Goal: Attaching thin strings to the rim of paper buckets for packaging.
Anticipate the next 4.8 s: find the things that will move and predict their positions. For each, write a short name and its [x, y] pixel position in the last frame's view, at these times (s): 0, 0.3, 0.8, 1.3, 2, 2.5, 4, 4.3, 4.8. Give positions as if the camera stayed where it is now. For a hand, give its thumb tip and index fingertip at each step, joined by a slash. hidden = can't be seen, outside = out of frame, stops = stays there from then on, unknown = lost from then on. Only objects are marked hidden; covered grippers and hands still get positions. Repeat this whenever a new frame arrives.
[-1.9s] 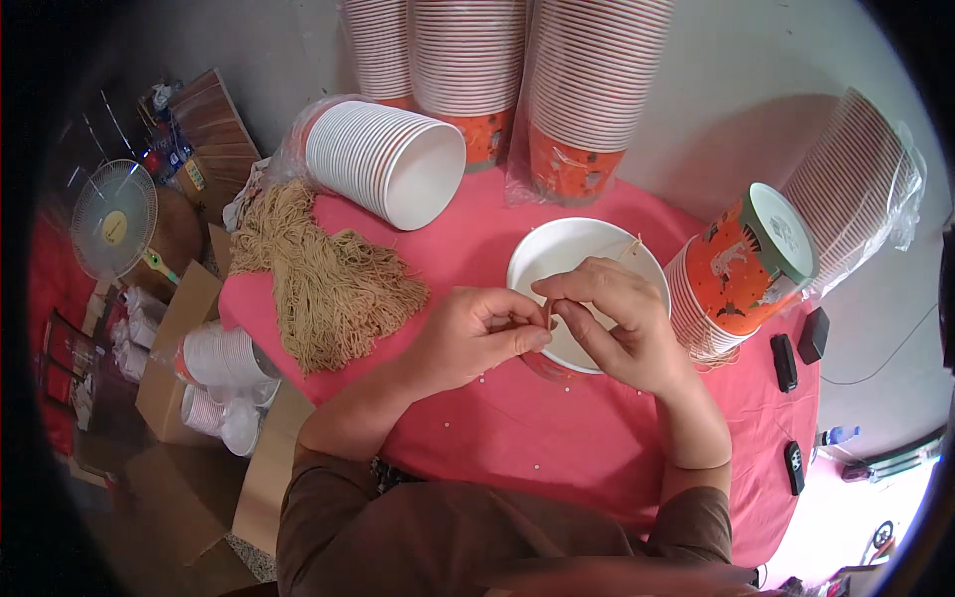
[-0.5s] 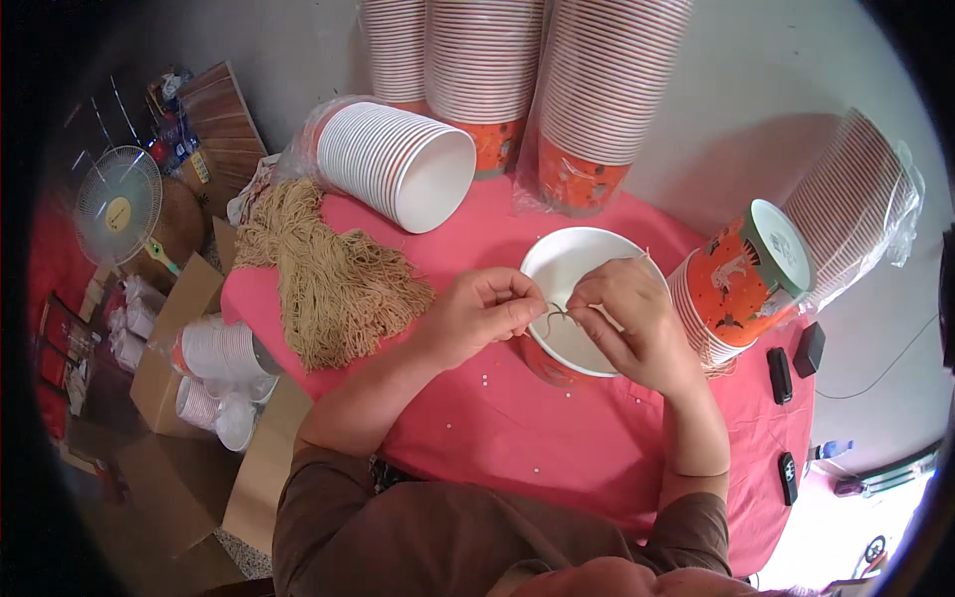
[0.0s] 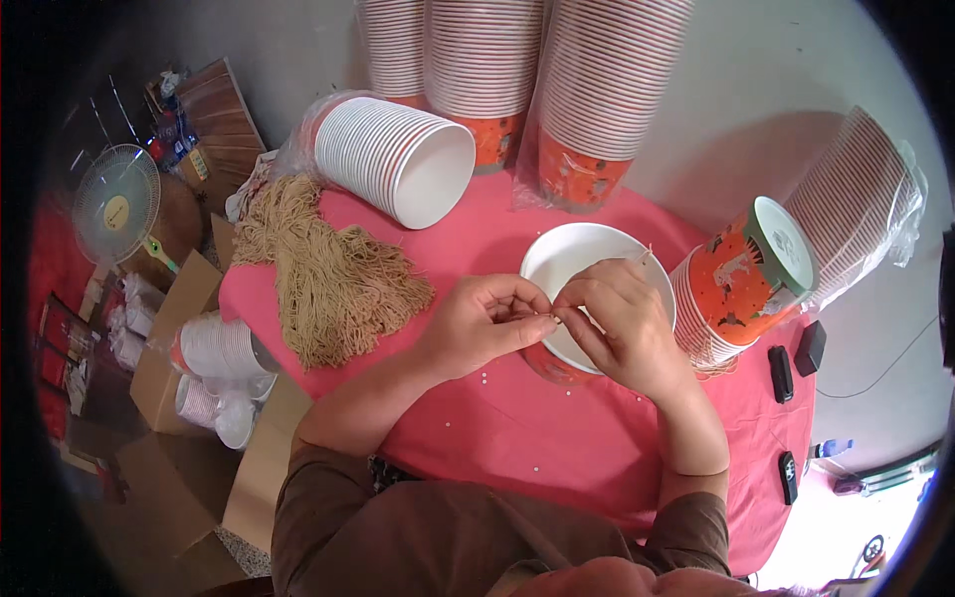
thin tan string: [554, 316] [543, 316] [556, 319] [554, 322] [552, 308] [559, 303] [561, 303] [590, 291] [608, 282]
right hand: [562, 317]/[569, 304] [561, 317]/[567, 309] [564, 316]/[568, 319] [549, 330]/[558, 316] [563, 320]/[565, 306] [572, 313]/[579, 301] [585, 325]/[581, 295] [632, 294]/[633, 271] [679, 254]/[686, 247]

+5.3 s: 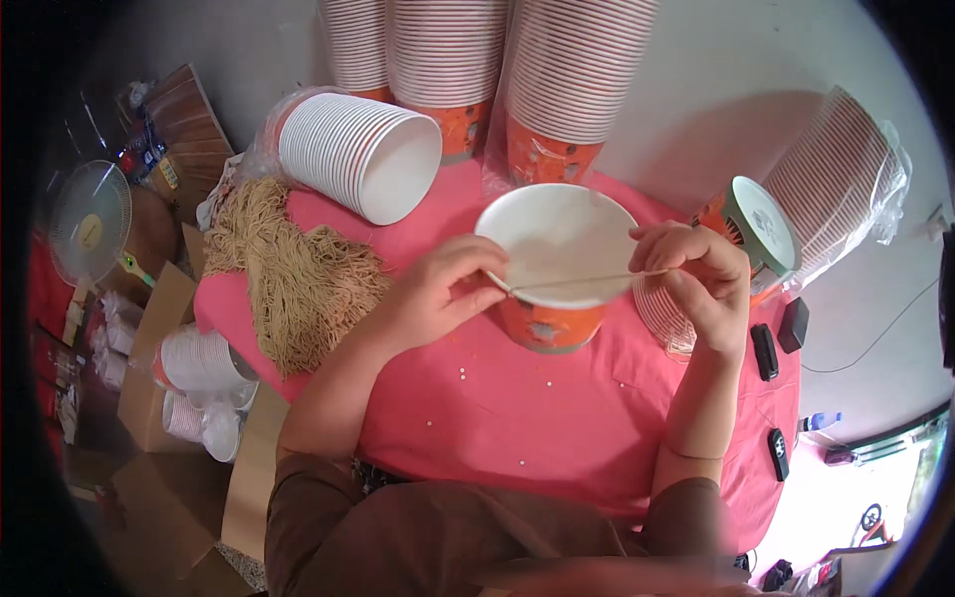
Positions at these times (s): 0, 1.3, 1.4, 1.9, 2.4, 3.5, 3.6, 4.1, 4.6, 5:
orange paper bucket: [557, 266] [755, 162] [776, 172] [753, 224] [739, 245] [727, 250] stops
thin tan string: [586, 279] hidden hidden [754, 301] [754, 301] hidden hidden hidden hidden hidden
orange paper bucket: [401, 170] [401, 170] [401, 170] [401, 170] [401, 170] [394, 171] [403, 166] [405, 178] [435, 203] [508, 240]
orange paper bucket: hidden hidden hidden hidden hidden hidden hidden hidden [376, 161] [396, 180]
left hand: [498, 297]/[501, 275] [468, 245]/[479, 243] [469, 246]/[480, 246] [467, 247]/[478, 247] [470, 249]/[481, 251] [367, 194]/[352, 184] [372, 192]/[359, 184] [367, 203]/[359, 201] [408, 230]/[397, 202] [430, 241]/[427, 195]
right hand: [655, 276]/[657, 271] [872, 173]/[855, 156] [884, 177]/[865, 163] [831, 205]/[819, 195] [806, 238]/[798, 219] [671, 250]/[671, 218] [603, 274]/[603, 245] [503, 330]/[503, 313] [508, 333]/[507, 318] [534, 301]/[536, 275]

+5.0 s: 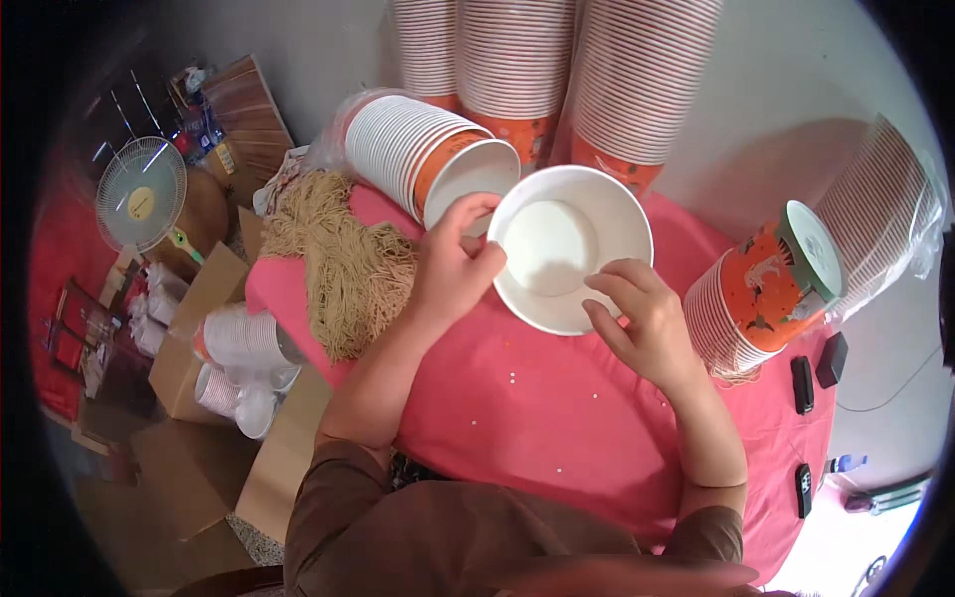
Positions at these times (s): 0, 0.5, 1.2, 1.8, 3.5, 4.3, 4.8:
orange paper bucket: [570, 251] [566, 260] [586, 268] [599, 277] [622, 280] stops
left hand: [496, 245]/[496, 200] [490, 224]/[500, 205] [518, 235]/[526, 218] [529, 251]/[537, 232] [473, 272]/[472, 264] [561, 336]/[560, 319] [573, 338]/[566, 317]
right hand: [591, 311]/[595, 286] [602, 331]/[593, 316] [606, 339]/[598, 324] [606, 347]/[605, 335] [586, 334]/[601, 326] [588, 338]/[595, 315] [608, 317]/[606, 310]

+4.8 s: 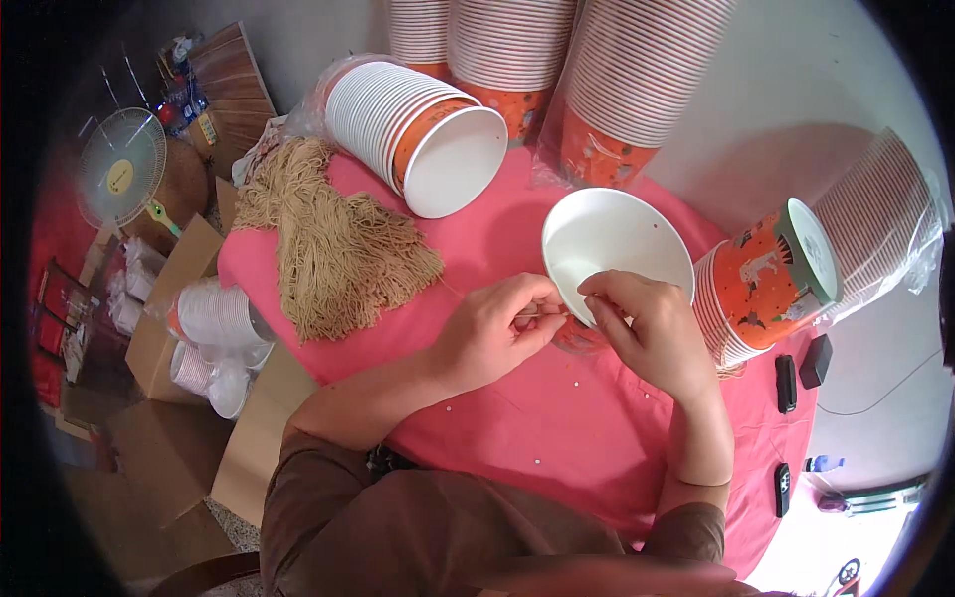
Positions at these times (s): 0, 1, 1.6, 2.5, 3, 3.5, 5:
orange paper bucket: [615, 269] [618, 271] [605, 275] [609, 269] [634, 277] stops
thin tan string: [540, 315] [576, 299] [609, 295] [694, 367] [602, 331] [621, 365] [585, 282]
left hand: [556, 323]/[550, 301] [564, 324]/[559, 300] [561, 336]/[580, 287] [518, 301]/[543, 293] [525, 303]/[531, 297] [545, 254]/[562, 262] [555, 277]/[566, 283]
right hand: [595, 303]/[594, 296] [594, 304]/[593, 302] [649, 270]/[641, 274] [919, 427]/[902, 433] [614, 350]/[631, 320] [602, 329]/[606, 330] [601, 301]/[614, 287]

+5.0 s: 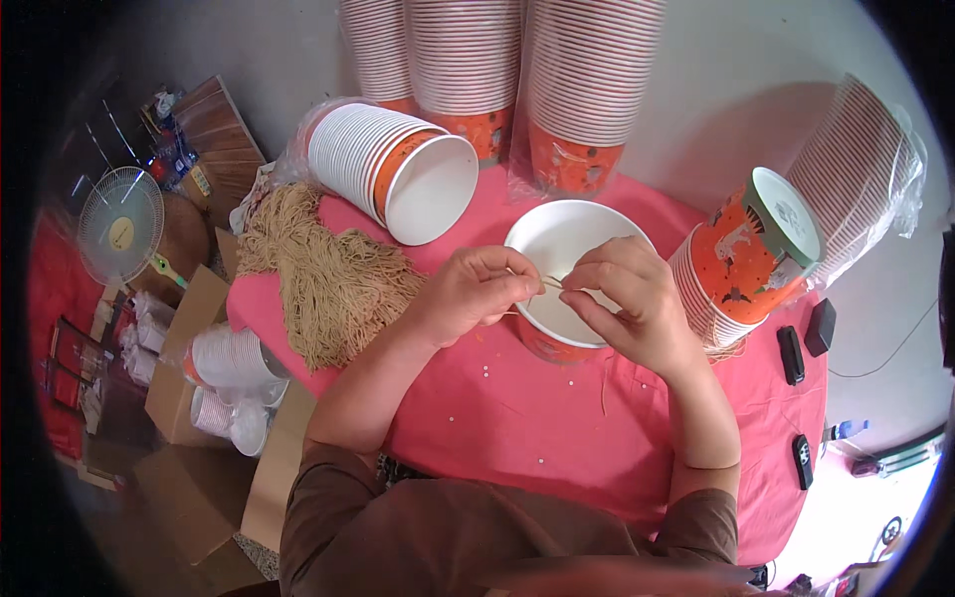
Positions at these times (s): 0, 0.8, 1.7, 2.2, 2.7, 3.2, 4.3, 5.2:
thin tan string: [554, 284] [562, 317] [558, 324] [560, 329] [558, 330] [568, 337] [558, 321] [564, 320]
left hand: [527, 283]/[538, 287] [548, 282]/[557, 281] [551, 300]/[553, 291] [547, 307]/[547, 295] [548, 313]/[548, 299] [554, 313]/[557, 300] [533, 292]/[536, 288] [532, 280]/[545, 287]
right hand: [570, 299]/[578, 284] [574, 288]/[583, 283] [570, 294]/[575, 288] [566, 300]/[567, 296] [566, 299]/[566, 302] [567, 306]/[581, 324] [559, 306]/[556, 289] [560, 306]/[559, 289]

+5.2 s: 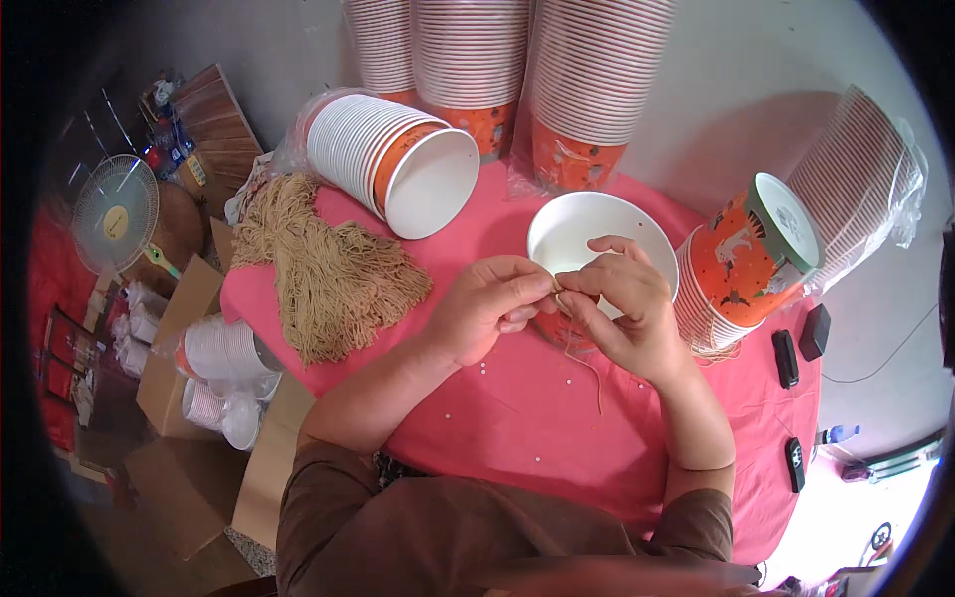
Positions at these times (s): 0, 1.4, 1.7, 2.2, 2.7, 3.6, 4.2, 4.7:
thin tan string: [567, 318] [563, 307] [550, 304] [565, 308] [566, 324] [626, 258] [631, 260] [642, 255]
left hand: [536, 277]/[549, 285] [536, 283]/[537, 275] [532, 265]/[530, 264] [551, 288]/[548, 277] [551, 293]/[550, 285] [540, 295]/[542, 290] [541, 291]/[540, 283] [564, 332]/[570, 319]
right hand: [563, 304]/[563, 287] [585, 288]/[589, 282] [589, 290]/[595, 280] [587, 292]/[595, 282] [570, 307]/[577, 287] [679, 245]/[687, 238] [678, 249]/[682, 243] [677, 251]/[681, 249]

